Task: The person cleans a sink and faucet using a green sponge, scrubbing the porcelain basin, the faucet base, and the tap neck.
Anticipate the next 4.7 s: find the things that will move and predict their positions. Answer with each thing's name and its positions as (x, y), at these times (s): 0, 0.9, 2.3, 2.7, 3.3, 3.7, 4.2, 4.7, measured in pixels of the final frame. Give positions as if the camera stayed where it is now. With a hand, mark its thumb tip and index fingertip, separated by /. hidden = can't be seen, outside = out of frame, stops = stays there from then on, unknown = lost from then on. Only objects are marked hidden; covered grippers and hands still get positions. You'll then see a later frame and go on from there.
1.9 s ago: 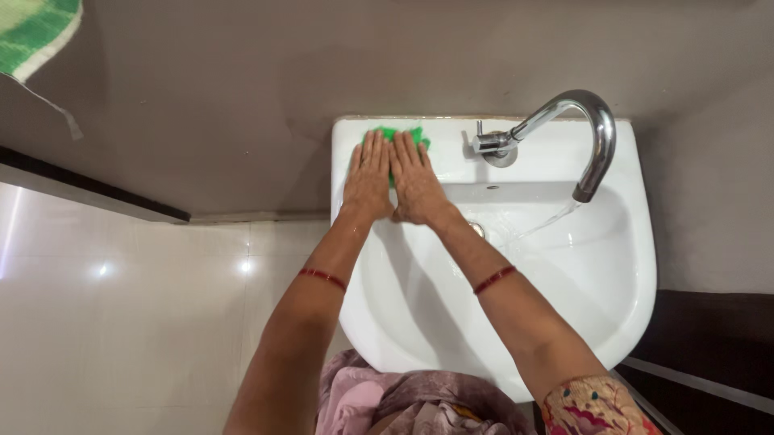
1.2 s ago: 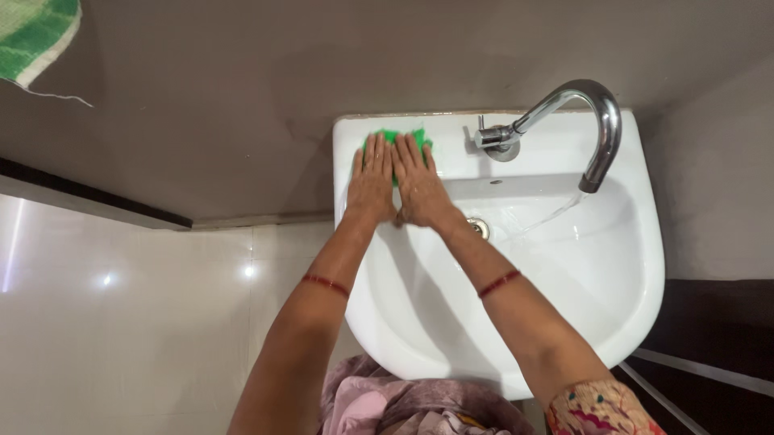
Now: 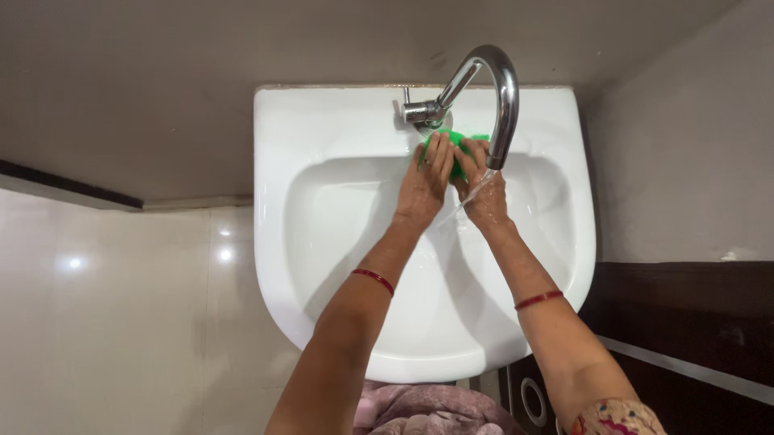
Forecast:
green scrubbing sponge: (455, 150) (506, 157) (486, 208) (422, 194) (397, 235) (449, 260) (424, 284) (399, 285)
left hand: (437, 176)/(449, 143) (488, 166)/(499, 150) (473, 234)/(478, 209) (420, 225)/(418, 194) (401, 262)/(394, 232) (448, 290)/(447, 264) (429, 293)/(415, 289) (401, 298)/(391, 299)
right hand: (455, 179)/(455, 147) (508, 164)/(511, 150) (492, 233)/(493, 213) (429, 221)/(424, 191) (409, 263)/(397, 235) (459, 289)/(449, 263) (430, 309)/(444, 306) (400, 306)/(412, 300)

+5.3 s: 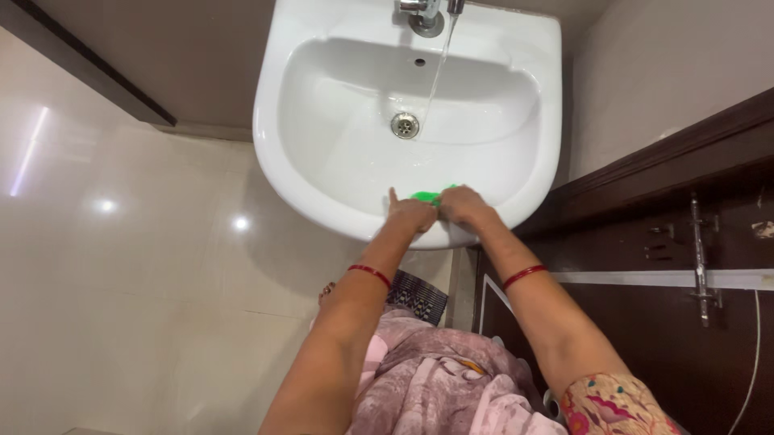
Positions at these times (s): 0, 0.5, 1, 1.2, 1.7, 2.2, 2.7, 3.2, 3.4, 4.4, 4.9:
green scrubbing sponge: (433, 198) (386, 192) (372, 157) (371, 144) (368, 161) (364, 169) (373, 146) (385, 133) (378, 149) (365, 167) (467, 164)
left hand: (429, 208)/(425, 219) (383, 203)/(381, 212) (369, 182)/(370, 159) (367, 168)/(369, 148) (376, 187)/(371, 182) (366, 204)/(366, 196) (374, 172)/(372, 154) (381, 166)/(383, 140) (384, 176)/(379, 157) (371, 205)/(372, 192) (461, 189)/(461, 169)
right hand: (438, 212)/(451, 217) (390, 211)/(395, 209) (381, 186)/(374, 161) (376, 174)/(373, 146) (377, 187)/(377, 164) (375, 193)/(368, 175) (377, 174)/(373, 154) (385, 165)/(385, 134) (382, 180)/(378, 155) (372, 198)/(372, 180) (470, 192)/(467, 168)

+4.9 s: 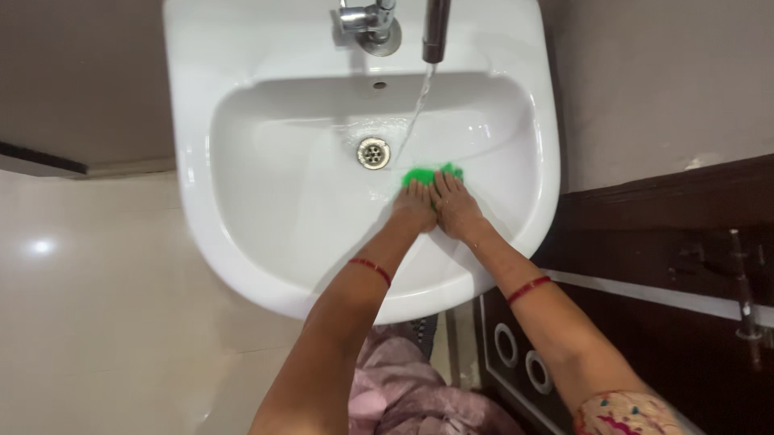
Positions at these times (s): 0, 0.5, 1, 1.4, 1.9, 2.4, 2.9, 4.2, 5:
green scrubbing sponge: (432, 179) (442, 202) (473, 161) (410, 225) (413, 225) (385, 226) (460, 142) (401, 165) (390, 149)
left hand: (430, 208)/(426, 183) (446, 236)/(442, 212) (463, 202)/(468, 176) (405, 248)/(403, 236) (412, 253)/(412, 249) (381, 247)/(382, 227) (451, 170)/(452, 148) (404, 204)/(399, 169) (398, 188)/(387, 155)
right hand: (440, 212)/(433, 184) (451, 228)/(449, 211) (473, 192)/(473, 164) (402, 252)/(394, 233) (422, 251)/(425, 246) (394, 251)/(391, 241) (470, 161)/(467, 146) (416, 185)/(405, 167) (401, 187)/(391, 147)

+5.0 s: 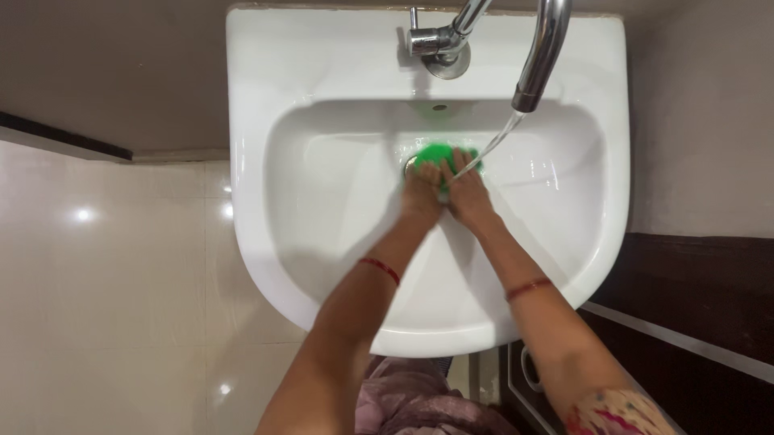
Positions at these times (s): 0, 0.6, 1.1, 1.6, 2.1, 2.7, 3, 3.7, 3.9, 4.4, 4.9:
green scrubbing sponge: (443, 162) (414, 205) (399, 223) (456, 239) (388, 243) (393, 230) (404, 227) (397, 234) (443, 248) (384, 252) (464, 263)
left hand: (446, 202)/(438, 166) (427, 238)/(412, 207) (408, 244)/(401, 234) (461, 260)/(457, 251) (380, 242)/(372, 237) (389, 236)/(385, 233) (397, 245)/(391, 243) (398, 257)/(394, 256) (447, 264)/(438, 267) (389, 268)/(382, 271) (470, 285)/(455, 271)
right hand: (450, 202)/(444, 160) (436, 235)/(413, 204) (409, 249)/(398, 225) (473, 255)/(464, 251) (387, 259)/(390, 237) (398, 251)/(402, 245) (419, 240)/(418, 234) (410, 258)/(409, 248) (456, 260)/(457, 259) (402, 264)/(400, 257) (477, 261)/(478, 255)

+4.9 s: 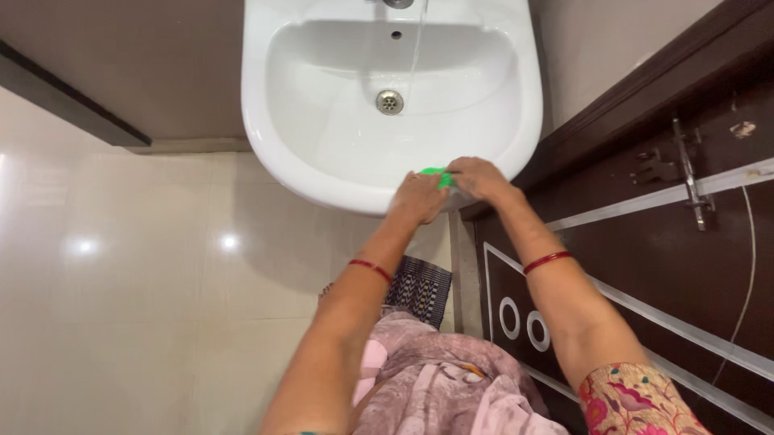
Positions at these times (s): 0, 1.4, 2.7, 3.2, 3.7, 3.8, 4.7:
green scrubbing sponge: (440, 178) (393, 176) (365, 165) (444, 172) (380, 158) (419, 164) (424, 164)
left hand: (445, 187)/(433, 185) (409, 178)/(392, 188) (380, 171)/(369, 178) (442, 189)/(437, 184) (393, 176)/(380, 162) (422, 186)/(423, 181) (424, 185)/(417, 168)
right hand: (452, 178)/(453, 178) (409, 184)/(405, 183) (380, 188)/(381, 186) (447, 184)/(443, 182) (391, 174)/(384, 170) (429, 176)/(430, 176) (438, 180)/(424, 167)

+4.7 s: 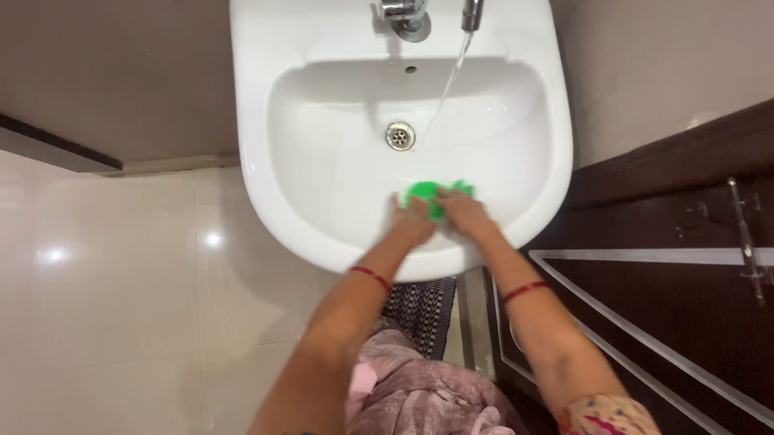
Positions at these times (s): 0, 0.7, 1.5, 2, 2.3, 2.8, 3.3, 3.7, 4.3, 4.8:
green scrubbing sponge: (434, 197) (401, 193) (408, 181) (375, 176) (364, 154) (447, 168) (395, 124) (485, 148) (360, 154) (342, 170)
left hand: (435, 221)/(426, 201) (400, 220)/(395, 196) (405, 210)/(395, 183) (379, 214)/(371, 187) (373, 186)/(360, 160) (437, 208)/(434, 177) (409, 174)/(390, 132) (471, 186)/(471, 156) (357, 189)/(352, 155) (350, 218)/(345, 192)
right hand: (450, 214)/(434, 200) (421, 219)/(400, 197) (425, 210)/(405, 181) (383, 211)/(370, 180) (378, 184)/(359, 152) (436, 210)/(439, 170) (401, 176)/(392, 130) (473, 186)/(478, 150) (359, 190)/(352, 153) (360, 210)/(334, 172)

